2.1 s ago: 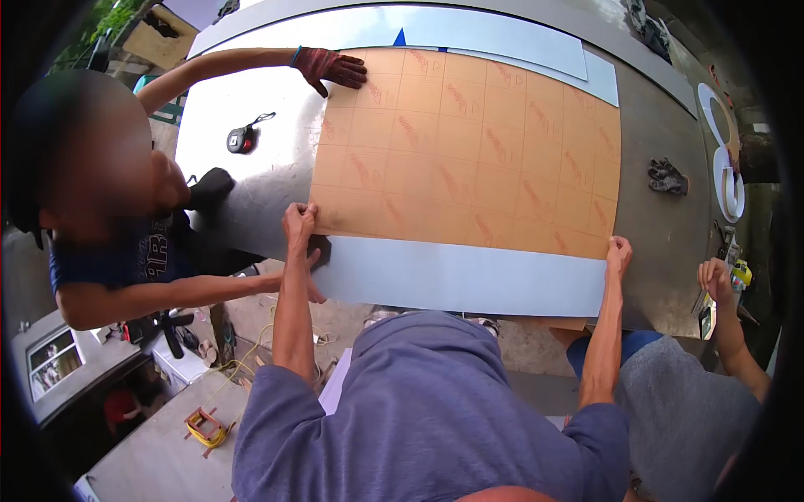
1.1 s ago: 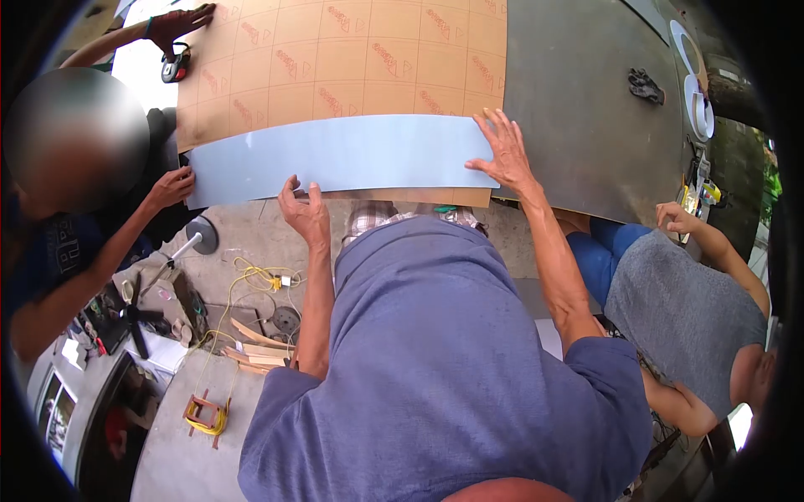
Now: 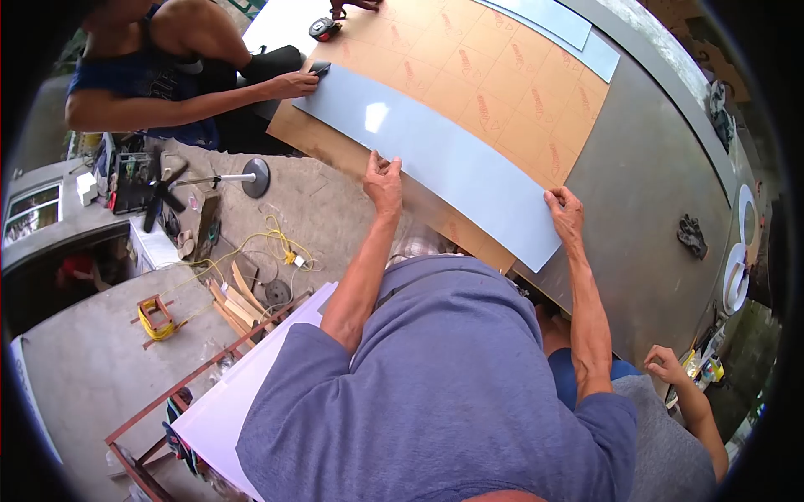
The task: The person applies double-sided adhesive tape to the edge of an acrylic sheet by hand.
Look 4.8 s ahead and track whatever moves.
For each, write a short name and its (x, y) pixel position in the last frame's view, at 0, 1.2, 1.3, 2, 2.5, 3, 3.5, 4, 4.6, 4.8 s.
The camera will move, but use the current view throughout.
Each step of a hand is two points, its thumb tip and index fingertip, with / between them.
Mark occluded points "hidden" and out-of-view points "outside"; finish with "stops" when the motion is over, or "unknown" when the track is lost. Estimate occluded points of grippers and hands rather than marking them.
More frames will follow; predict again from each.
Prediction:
brown paper-covered acrylic sheet: (455, 98) (449, 114) (449, 114) (449, 114) (459, 122) (446, 103) (429, 78) (417, 79) stops
long light blue panel strip: (440, 157) (466, 92) stops
left hand: (398, 159)/(375, 152) (361, 247)/(375, 256) (354, 247)/(366, 257) (312, 194)/(318, 192) (305, 201)/(312, 199) (270, 146)/(274, 135) (270, 138)/(277, 130) stops
right hand: (547, 193)/(550, 196) (476, 280)/(477, 268) (460, 286)/(459, 278) (442, 249)/(456, 243) (433, 217)/(440, 214) (279, 139)/(285, 135) (264, 128)/(275, 126) stops

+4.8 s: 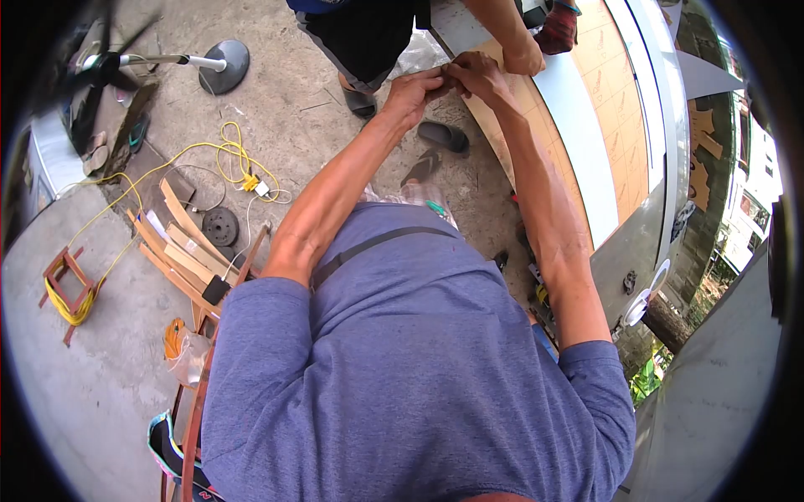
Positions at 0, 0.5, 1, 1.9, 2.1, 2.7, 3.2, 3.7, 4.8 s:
brown paper-covered acrylic sheet: (572, 113) (572, 113) (574, 113) (573, 111) (574, 112) (576, 112) (578, 114) (580, 147) (558, 147)
right hand: (445, 66)/(452, 74) (445, 67)/(452, 75) (446, 67)/(451, 74) (447, 67)/(450, 72) (447, 67)/(450, 72) (445, 65)/(450, 72) (446, 64)/(452, 68) (484, 122)/(486, 111) (498, 138)/(504, 126)

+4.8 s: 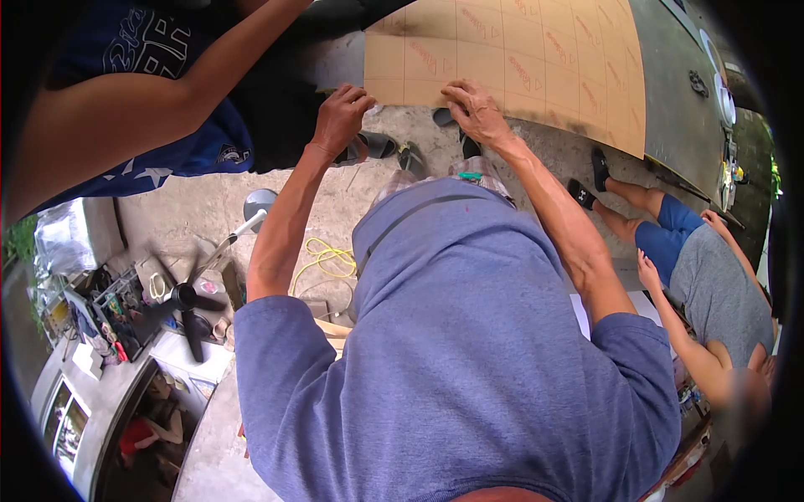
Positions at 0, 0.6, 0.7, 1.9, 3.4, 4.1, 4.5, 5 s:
brown paper-covered acrylic sheet: (521, 38) (522, 40) (522, 40) (525, 41) (534, 25) (531, 4) (539, 12) (564, 21)
left hand: (367, 106)/(371, 102) (362, 107)/(367, 101) (364, 106)/(368, 101) (386, 95)/(386, 91) (373, 105)/(386, 90) (385, 101)/(395, 87) (386, 98)/(401, 83) (408, 107)/(423, 92)
right hand: (453, 104)/(447, 91) (452, 103)/(445, 90) (451, 102)/(444, 89) (474, 146)/(470, 135) (531, 103)/(512, 109) (532, 106)/(514, 113) (538, 110)/(519, 118) (575, 119)/(554, 127)

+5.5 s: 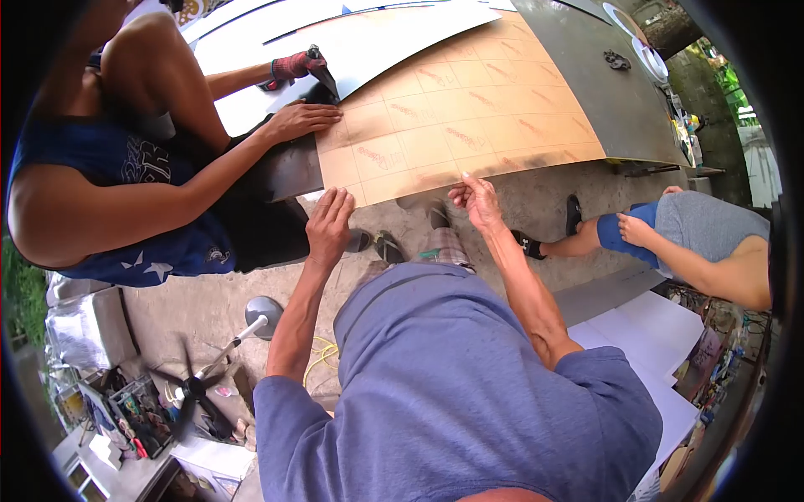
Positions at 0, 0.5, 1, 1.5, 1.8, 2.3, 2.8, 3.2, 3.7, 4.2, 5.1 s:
brown paper-covered acrylic sheet: (450, 93) (448, 91) (445, 101) (465, 85) (473, 91) (453, 101) (455, 109) (455, 109) (459, 90) (435, 103) (410, 91)
left hand: (347, 209)/(351, 197) (343, 218)/(345, 198) (352, 222)/(345, 189) (356, 223)/(347, 186) (353, 222)/(347, 186) (350, 223)/(326, 189) (372, 245)/(374, 241) (436, 240)/(436, 239) (447, 229)/(447, 224) (408, 256)/(406, 247) (323, 228)/(319, 224)
right hand: (466, 173)/(456, 185) (485, 201)/(497, 186) (521, 168)/(515, 147) (526, 165)/(523, 143) (526, 167)/(525, 146) (507, 185)/(508, 160) (467, 211)/(465, 206) (579, 177)/(577, 173) (546, 174)/(543, 172) (351, 224)/(357, 204) (331, 218)/(331, 211)

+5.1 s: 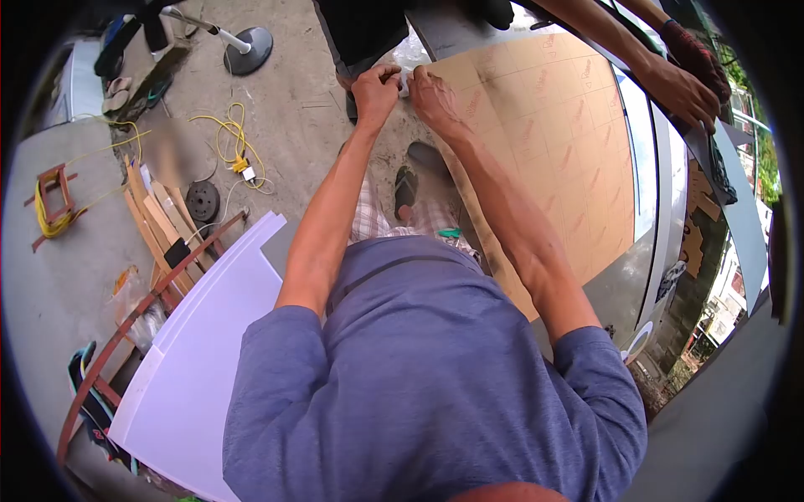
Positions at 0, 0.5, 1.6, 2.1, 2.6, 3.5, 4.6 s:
brown paper-covered acrylic sheet: (553, 144) (550, 149) (542, 173) (540, 172) (523, 179) (531, 174) (545, 185)
left hand: (395, 74)/(398, 69) (395, 64)/(400, 65) (412, 78)/(412, 75) (418, 97)/(427, 99) (423, 98)/(435, 97) (422, 96)/(432, 89) (407, 102)/(406, 97)
right hand: (410, 81)/(418, 80) (411, 80)/(418, 80) (436, 84)/(441, 90) (459, 134)/(459, 134) (456, 151)/(458, 149) (422, 108)/(427, 119) (515, 331)/(522, 334)

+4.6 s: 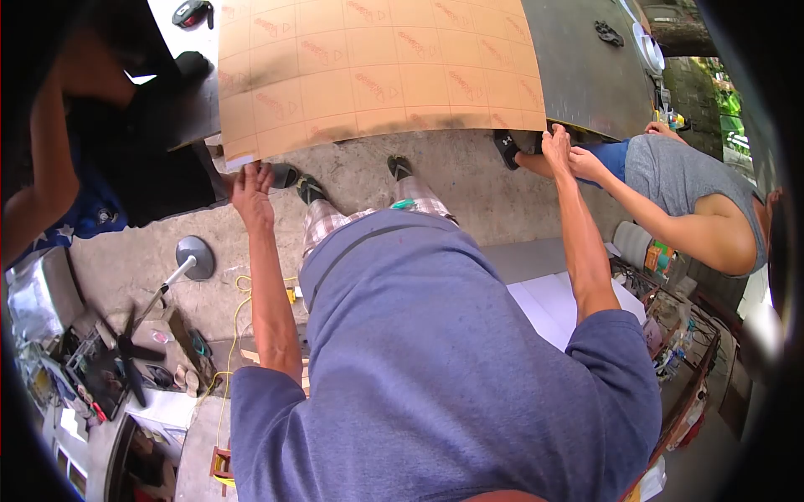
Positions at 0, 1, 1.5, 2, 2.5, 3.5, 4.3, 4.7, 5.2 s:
brown paper-covered acrylic sheet: (377, 44) (411, 77) (486, 96) (510, 81) (503, 76) stops
left hand: (251, 168)/(251, 163) (419, 150)/(420, 148) (511, 149)/(515, 145) (514, 151)/(513, 144) (511, 154)/(510, 147) stops
right hand: (545, 130)/(552, 124) (527, 135)/(529, 137) (533, 141)/(528, 138) (529, 144)/(524, 141) (524, 146)/(519, 143) stops

